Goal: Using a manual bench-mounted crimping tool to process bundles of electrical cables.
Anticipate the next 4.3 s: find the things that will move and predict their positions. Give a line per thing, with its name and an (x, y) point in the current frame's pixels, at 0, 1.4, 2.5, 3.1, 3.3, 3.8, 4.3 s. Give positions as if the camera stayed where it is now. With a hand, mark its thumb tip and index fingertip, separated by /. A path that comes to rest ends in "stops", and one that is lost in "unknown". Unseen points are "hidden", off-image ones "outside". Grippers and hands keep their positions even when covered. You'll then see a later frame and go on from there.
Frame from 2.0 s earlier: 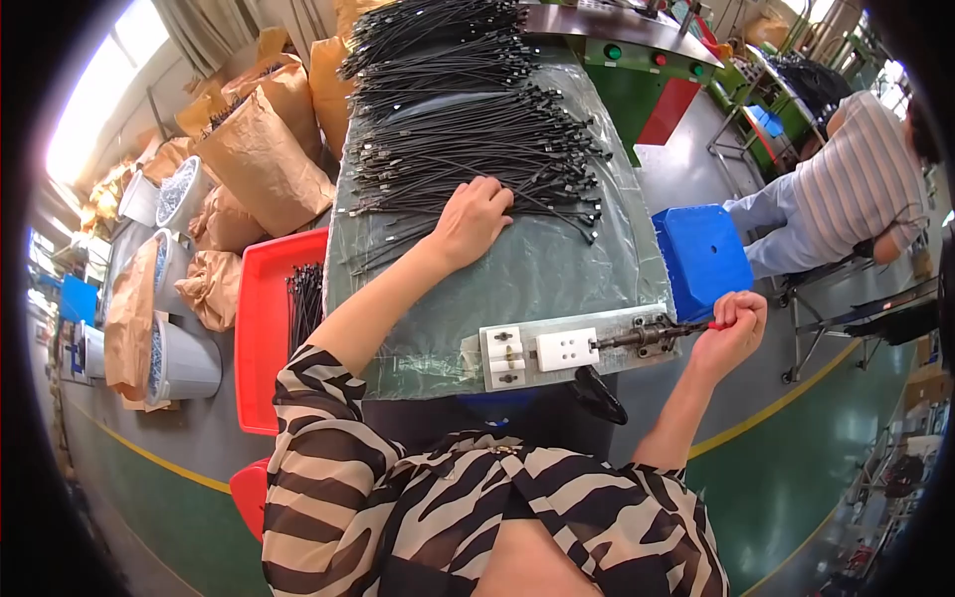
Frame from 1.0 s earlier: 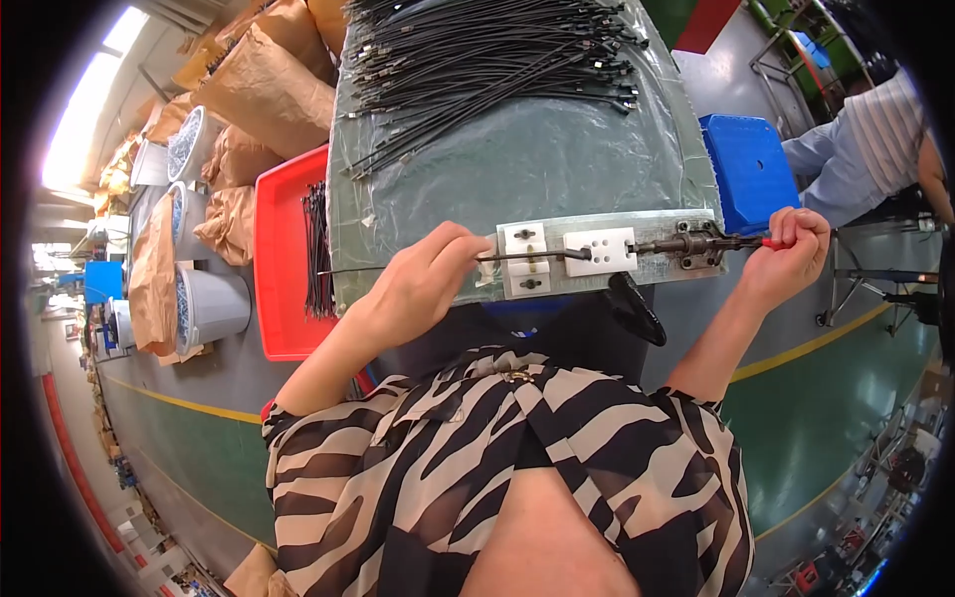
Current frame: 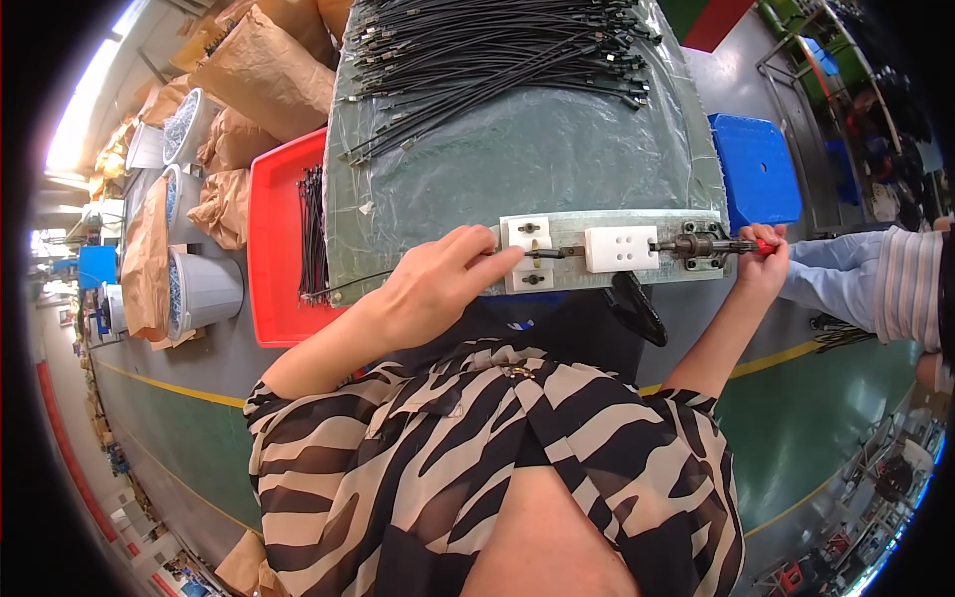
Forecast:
red-handled crimping lever: (761, 246) (785, 253) (780, 249) (783, 248) (782, 249) (695, 232) (773, 249)
black cable with metal ends: (425, 264) (414, 245) (465, 190) stops
black cable with metal ends: hidden hidden (453, 82) (426, 259) (422, 259) (406, 265) (462, 193)
left hand: (477, 268)/(525, 253) (456, 239)/(505, 221) (518, 77)/(522, 75) (476, 262)/(529, 251) (477, 270)/(543, 255) (473, 278)/(541, 253) (532, 179)/(552, 162)
right hand: (775, 232)/(780, 230) (812, 233)/(810, 231) (810, 227)/(810, 222) (814, 226)/(812, 222) (814, 225)/(812, 223) (714, 218)/(699, 218) (797, 229)/(793, 227)

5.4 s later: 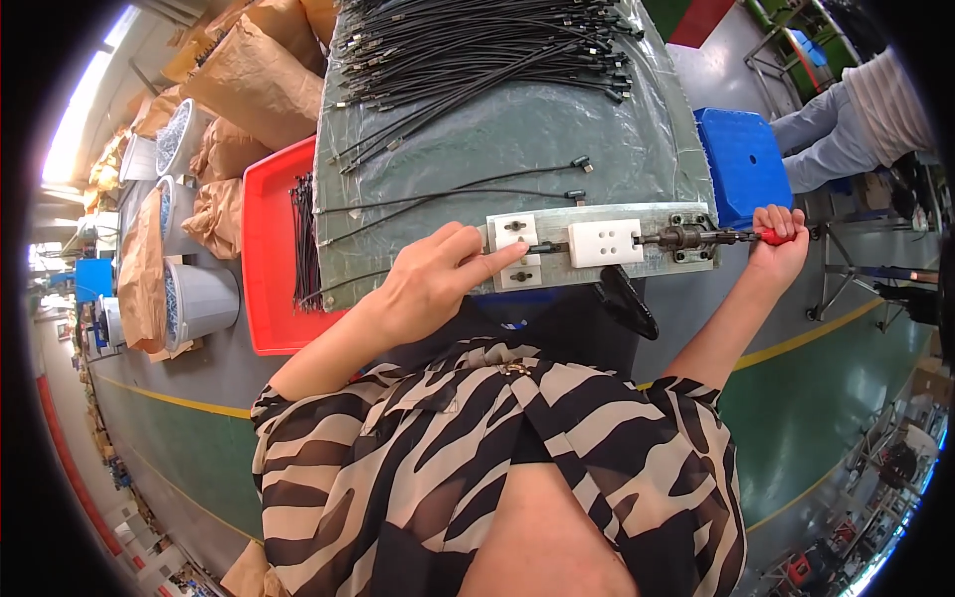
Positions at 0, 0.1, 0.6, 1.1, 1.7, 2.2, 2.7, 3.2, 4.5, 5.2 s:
red-handled crimping lever: (768, 236) (769, 234) (728, 225) (772, 240) (768, 239) (772, 230) (774, 236) (739, 232) (767, 236) (773, 237)
black cable with metal ends: (421, 264) (415, 266) (406, 270) (434, 199) (461, 191) (461, 191) (461, 191) (461, 191) hidden hidden
black cable with metal ends: hidden hidden hidden hidden (478, 46) (421, 259) (405, 281) (405, 273) hidden hidden
black cable with metal ends: hidden hidden hidden hidden hidden hidden hidden hidden (498, 25) (471, 115)
left hand: (466, 269)/(524, 248) (467, 270)/(526, 249) (467, 273)/(528, 249) (484, 193)/(518, 177) (529, 48)/(530, 39) (477, 246)/(523, 232) (484, 273)/(538, 246) (481, 274)/(534, 249) (546, 37)/(555, 32) (541, 116)/(574, 110)
right hand: (793, 216)/(798, 218) (793, 216)/(798, 218) (732, 208)/(718, 205) (801, 220)/(802, 220) (798, 219)/(796, 216) (804, 206)/(804, 204) (806, 214)/(807, 213) (763, 214)/(754, 205) (795, 216)/(795, 216) (807, 215)/(801, 219)

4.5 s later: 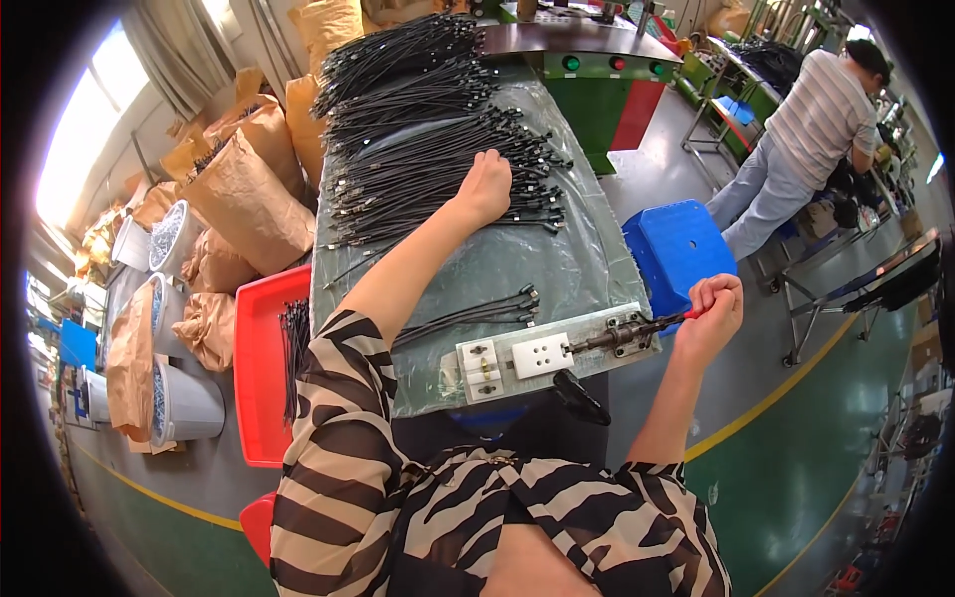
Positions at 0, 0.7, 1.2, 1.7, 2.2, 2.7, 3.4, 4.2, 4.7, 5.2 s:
red-handled crimping lever: (694, 313) (700, 313) (704, 312) (706, 311) (625, 324) (689, 317) (690, 317) (703, 311) (663, 319) (687, 313)
black cable with metal ends: (455, 175) (436, 266) (400, 395) (398, 394) (392, 393) (392, 381) hidden hidden hidden hidden
black cable with metal ends: hidden hidden hidden hidden hidden hidden (431, 202) (403, 391) (402, 389) (409, 344)
left hand: (494, 182)/(501, 176) (489, 262)/(513, 254) (440, 385)/(485, 367) (447, 388)/(490, 371) (447, 392)/(490, 370) (432, 383)/(472, 364) (472, 196)/(473, 189) (451, 385)/(490, 369) (458, 388)/(495, 368) (446, 338)/(471, 321)
right hand: (716, 288)/(715, 287) (726, 282)/(721, 288) (721, 288)/(723, 289) (730, 281)/(730, 284) (643, 304)/(633, 303) (705, 293)/(701, 298) (717, 289)/(715, 290) (725, 282)/(727, 286) (679, 297)/(668, 294) (713, 285)/(709, 287)

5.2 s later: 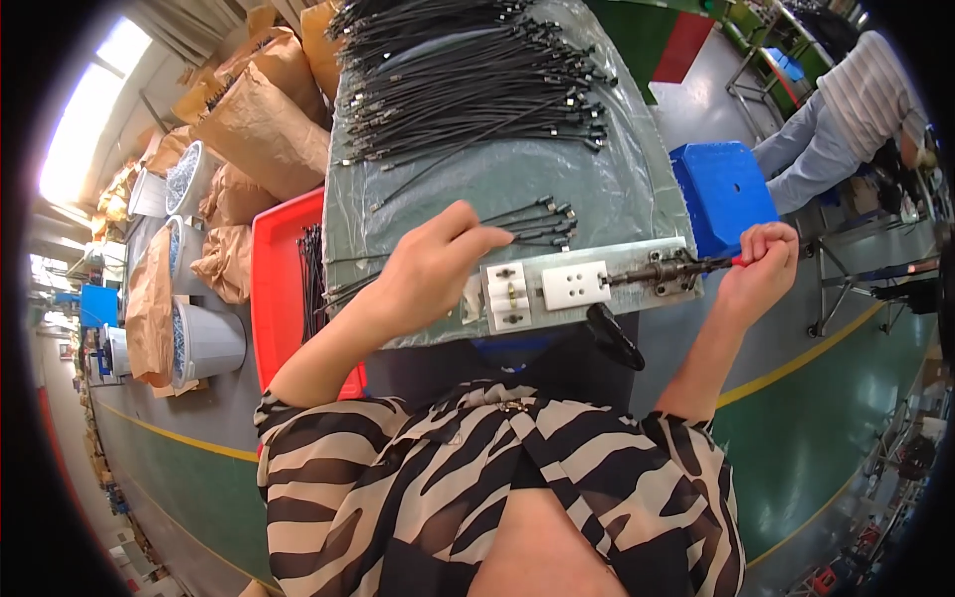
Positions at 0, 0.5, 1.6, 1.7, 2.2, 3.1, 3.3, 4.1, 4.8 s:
red-handled crimping lever: (740, 260) (713, 248) (726, 263) (755, 272) (751, 264) (752, 269) (730, 258) (728, 259) (748, 261)
black cable with metal ends: hidden hidden hidden hidden hidden hidden hidden (433, 150) (421, 305)
left hand: (472, 255)/(502, 238) (515, 100)/(515, 97) (462, 298)/(502, 289) (477, 298)/(522, 292) (476, 313)/(520, 296) (523, 203)/(535, 193) (520, 132)/(520, 122) (479, 151)/(484, 150) (448, 305)/(490, 287)
right hand: (771, 235)/(766, 235) (731, 222)/(719, 217) (757, 216)/(739, 220) (783, 241)/(769, 237) (774, 239)/(773, 234) (782, 244)/(778, 241) (766, 229)/(753, 229) (767, 227)/(748, 226) (777, 234)/(776, 229)

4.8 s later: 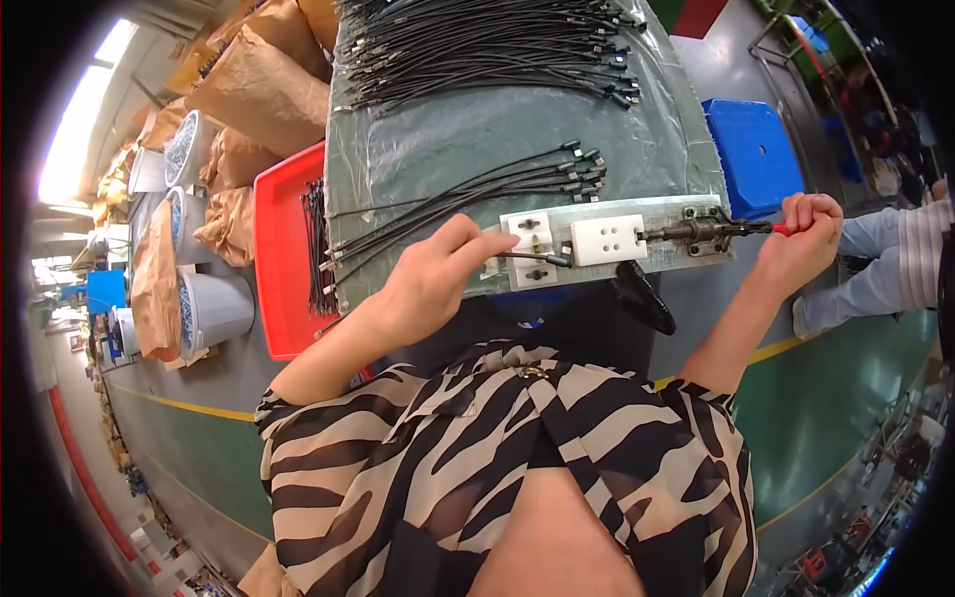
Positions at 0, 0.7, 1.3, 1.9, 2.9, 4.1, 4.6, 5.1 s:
red-handled crimping lever: (782, 228) (785, 228) (694, 228) (779, 231) (784, 226) (715, 225) (779, 234) (777, 226)
black cable with metal ends: (433, 264) (404, 289) (404, 272) hidden hidden hidden hidden hidden
black cable with metal ends: hidden hidden hidden hidden (438, 242) (405, 282) (432, 213) hidden
left hand: (462, 263)/(509, 244) (477, 283)/(541, 251) (467, 282)/(535, 248) (535, 149)/(539, 138) (466, 238)/(519, 221) (482, 286)/(538, 250) (476, 210)/(517, 183) (452, 217)/(458, 187)
right hand: (813, 204)/(813, 199) (815, 205)/(816, 205) (715, 209)/(704, 205) (810, 211)/(809, 208) (813, 200)/(814, 208) (732, 205)/(722, 204) (807, 213)/(807, 210) (810, 207)/(807, 204)

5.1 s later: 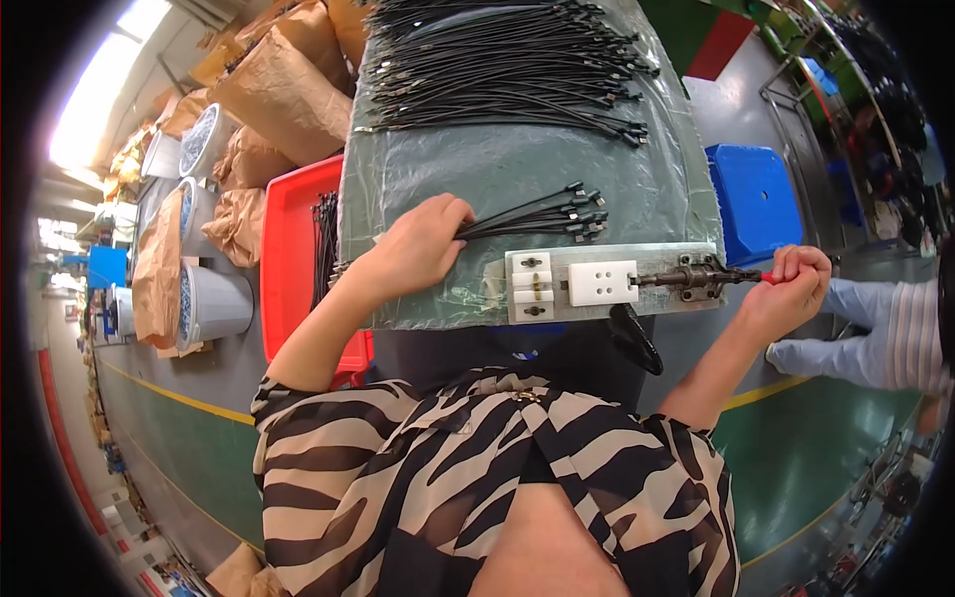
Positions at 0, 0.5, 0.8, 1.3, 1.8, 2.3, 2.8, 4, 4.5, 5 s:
red-handled crimping lever: (770, 278) (783, 281) (789, 285) (774, 282) (768, 285) (771, 278) stops
bunch of black cables: (455, 234) (335, 244) (288, 257) (328, 241) stops
black cable with metal ends: hidden hidden hidden hidden (518, 108) (442, 260) (433, 296) (479, 231) stops
black cable with metal ends: hidden hidden hidden hidden hidden hidden hidden (513, 116) (533, 211) (437, 301)
left hand: (462, 246)/(470, 218) (348, 244)/(342, 238) (299, 251)/(284, 250) (452, 123)/(453, 107) (574, 117)/(583, 111) (485, 259)/(535, 240) (479, 302)/(539, 288) (580, 136)/(586, 127) (568, 216)/(636, 208) (483, 299)/(535, 285)

